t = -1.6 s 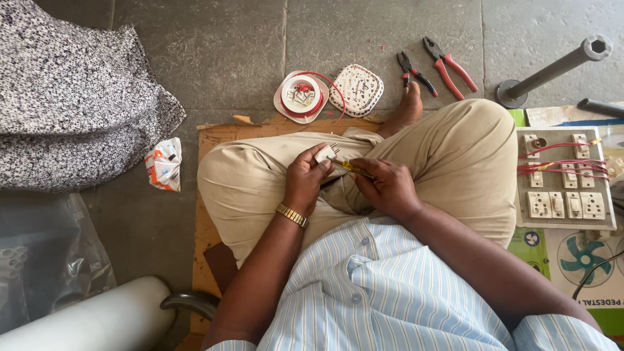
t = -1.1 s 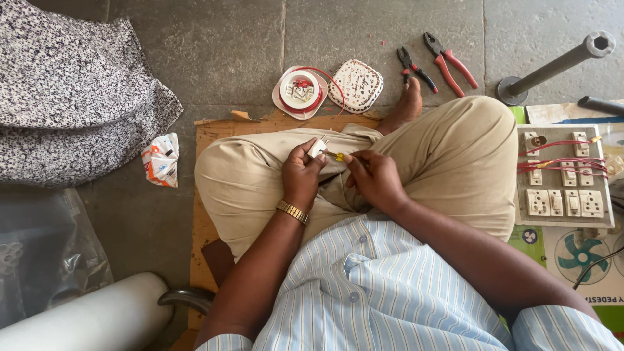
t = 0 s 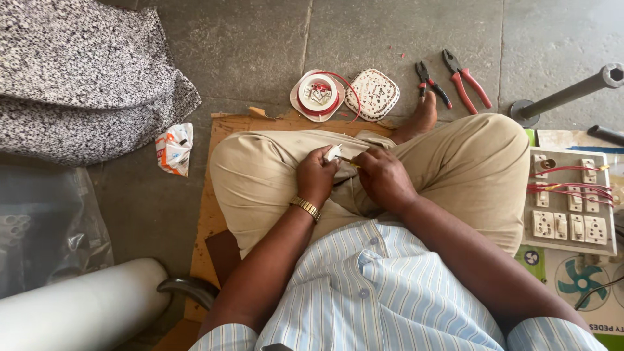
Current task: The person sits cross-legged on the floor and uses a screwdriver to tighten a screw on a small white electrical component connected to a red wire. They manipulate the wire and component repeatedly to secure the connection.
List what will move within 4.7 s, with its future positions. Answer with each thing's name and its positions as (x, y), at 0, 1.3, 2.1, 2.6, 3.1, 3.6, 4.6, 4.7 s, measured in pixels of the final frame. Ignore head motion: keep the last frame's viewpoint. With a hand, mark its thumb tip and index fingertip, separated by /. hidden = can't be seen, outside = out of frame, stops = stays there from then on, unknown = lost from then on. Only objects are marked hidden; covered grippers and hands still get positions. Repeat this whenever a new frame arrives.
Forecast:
yellow screwdriver: (351, 162) (348, 164) (357, 162) hidden hidden hidden (339, 105) (339, 109)
white plug shell half: (332, 153) (339, 158) (344, 159) (340, 158) (389, 104) (404, 52) stops
white plug cover half: hidden hidden hidden hidden (344, 148) (330, 102) (337, 117) (343, 105)
left hand: (340, 156)/(336, 143) (338, 156)/(342, 150) (332, 159)/(340, 153) (330, 150)/(340, 151) (336, 142)/(347, 142) (318, 107)/(328, 104) (326, 132)/(328, 124) (322, 130)/(323, 123)
right hand: (357, 167)/(355, 160) (360, 174)/(352, 164) (351, 173)/(362, 151) (337, 173)/(336, 146) (387, 120)/(386, 92) (401, 74)/(400, 52) (334, 116)/(338, 117) (334, 107)/(336, 107)

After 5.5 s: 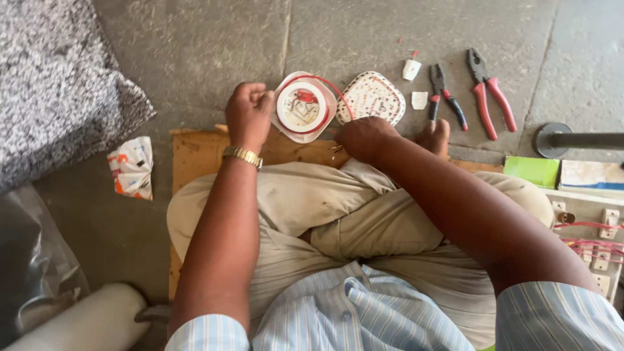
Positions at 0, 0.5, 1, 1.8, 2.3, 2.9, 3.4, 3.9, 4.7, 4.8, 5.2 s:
yellow screwdriver: (338, 147) (395, 125) (536, 68) hidden hidden hidden hidden hidden hidden hidden hidden
patterned extension reel cover: (371, 100) (371, 100) (371, 100) (372, 103) (382, 90) (387, 113) (443, 94) (584, 84) (547, 110) (543, 110) (535, 119)
red wire: (341, 95) (377, 109) (418, 115) (197, 98) (208, 89) (238, 106) (378, 109) (461, 92) (458, 115) (457, 116) (454, 120)
left hand: (273, 83)/(263, 76) (207, 70)/(194, 58) (376, 159)/(376, 129) (194, 99)/(201, 90) (202, 82)/(209, 70) (225, 83)/(231, 74) (367, 119)/(369, 110) (430, 113)/(440, 97) (433, 140)/(435, 121) (434, 143)/(434, 123) (429, 140)/(432, 123)
right hand: (343, 145)/(342, 144) (370, 112)/(355, 111) (480, 95)/(462, 97) (359, 143)/(407, 75) (381, 134)/(405, 62) (387, 167)/(426, 86) (447, 151)/(468, 63) (515, 194)/(475, 66) (510, 195)/(461, 75) (511, 195)/(461, 76) (516, 197)/(462, 79)

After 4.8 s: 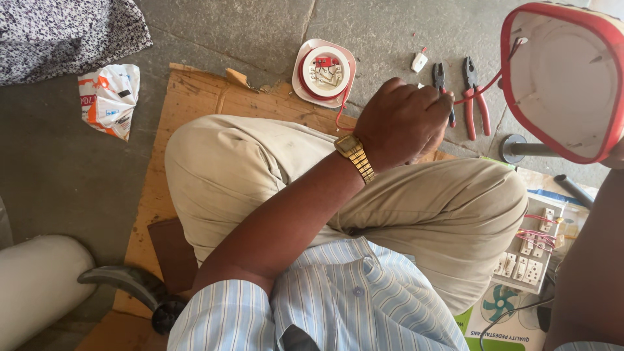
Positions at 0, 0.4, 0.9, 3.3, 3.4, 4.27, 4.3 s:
yellow screwdriver: hidden hidden hidden (346, 95) (352, 92) (417, 57) (415, 57)
patterned extension reel cover: (564, 82) (554, 90) (536, 101) (329, 74) (329, 73) (321, 69) (321, 69)
red wire: (470, 96) (466, 99) (449, 91) hidden (321, 17) (280, 45) (282, 44)
left hand: (441, 121)/(446, 101) (437, 118)/(444, 102) (421, 110)/(429, 93) unknown
right hand: (512, 163)/(481, 59) (514, 165)/(481, 63) (518, 166)/(487, 64) (343, 120)/(338, 48) (343, 122)/(339, 48) (391, 73)/(387, 73) (391, 74)/(387, 73)

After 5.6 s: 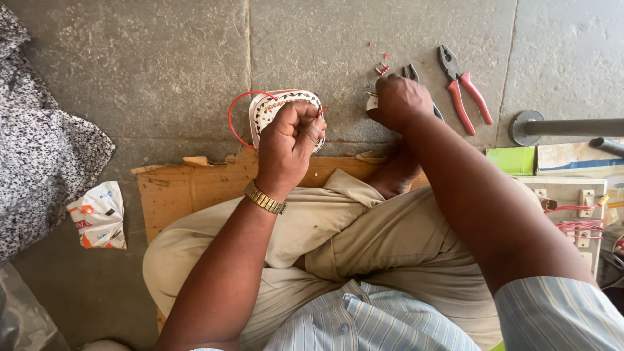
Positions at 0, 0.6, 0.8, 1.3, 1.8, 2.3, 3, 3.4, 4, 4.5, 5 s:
yellow screwdriver: (372, 95) (381, 69) (376, 67) (351, 133) (340, 135) (334, 139) (333, 140) (328, 140) (329, 141) (330, 141) (336, 142)
red plug insert with metal pins: (381, 69) (364, 102) (359, 113) (345, 139) (308, 121) (304, 122) (304, 125) (305, 132) stops
red wire: (230, 113) (234, 118) (233, 116) (247, 123) stops
left hand: (321, 121)/(319, 116) (321, 120)/(312, 111) (321, 128)/(331, 129) (338, 143)/(343, 135) (288, 119)/(294, 114) (283, 119)/(293, 114) (285, 120)/(298, 116) (287, 118)/(302, 123) (290, 120)/(304, 126) (290, 119)/(306, 127) (293, 118)/(309, 125)
right hand: (361, 115)/(379, 90) (375, 68)/(381, 56) (370, 70)/(371, 62) (344, 145)/(349, 129) (344, 150)/(340, 131) (335, 147)/(333, 135) (335, 149)/(329, 135) (340, 149)/(332, 137) (340, 150)/(335, 142) (339, 151)/(338, 140) (341, 151)/(339, 136)

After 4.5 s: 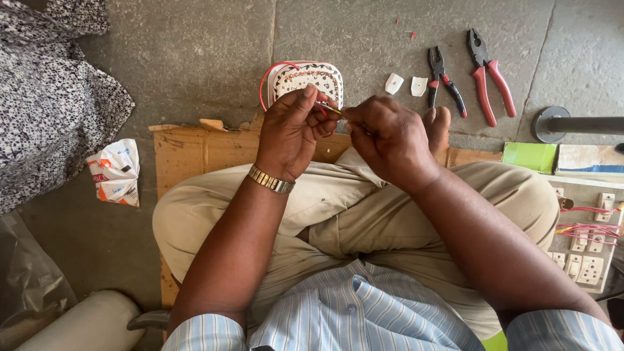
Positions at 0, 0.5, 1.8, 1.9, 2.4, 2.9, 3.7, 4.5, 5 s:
yellow screwdriver: (343, 115) (349, 117) (343, 114) (350, 119) (346, 119) (353, 105) (383, 79) (381, 82) (379, 85)
red plug insert with metal pins: (322, 102) (324, 102) (324, 105) (322, 104) (325, 105) (332, 113) (357, 86) (354, 96) (352, 97)
left hand: (306, 90)/(320, 100) (309, 88)/(324, 98) (309, 89)/(323, 100) (308, 87)/(323, 99) (314, 89)/(330, 100) (307, 83)/(350, 88) (334, 101)/(325, 85) (348, 111)/(348, 112) (346, 110)/(347, 111)
right hand: (351, 126)/(351, 115) (353, 127)/(353, 111) (357, 126)/(353, 111) (351, 126)/(352, 110) (351, 127)/(349, 106) (341, 127)/(350, 99) (361, 87)/(365, 80) (363, 101)/(360, 94) (361, 103)/(360, 95)

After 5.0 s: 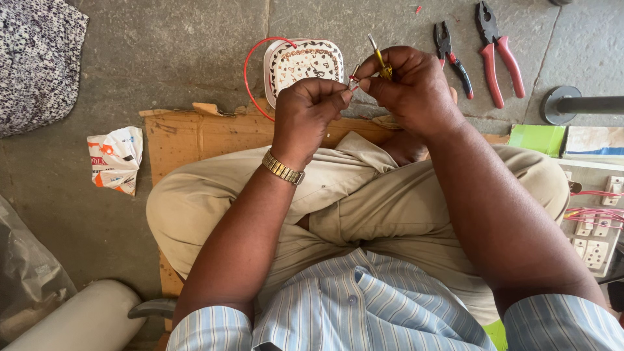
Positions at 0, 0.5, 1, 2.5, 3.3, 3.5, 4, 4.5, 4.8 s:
yellow screwdriver: (382, 65) (378, 69) (375, 73) (370, 90) (366, 92) (364, 95) (367, 95) stops
red plug insert with metal pins: (354, 79) (351, 85) (352, 90) (336, 82) (337, 88) (337, 92) (336, 93) (337, 101) (339, 94)
left hand: (347, 93)/(348, 94) (346, 91)/(347, 93) (346, 90)/(347, 101) (324, 73)/(326, 89) (327, 78)/(327, 91) (327, 81)/(326, 94) (327, 84)/(327, 99) (328, 90)/(329, 102) (328, 86)/(330, 96)
right hand: (363, 85)/(362, 76) (361, 89)/(361, 79) (363, 92)/(360, 85) (376, 101)/(371, 88) (376, 104)/(368, 89) (367, 104)/(372, 85) (368, 109)/(376, 93) (361, 116)/(370, 96) (371, 112)/(379, 93)

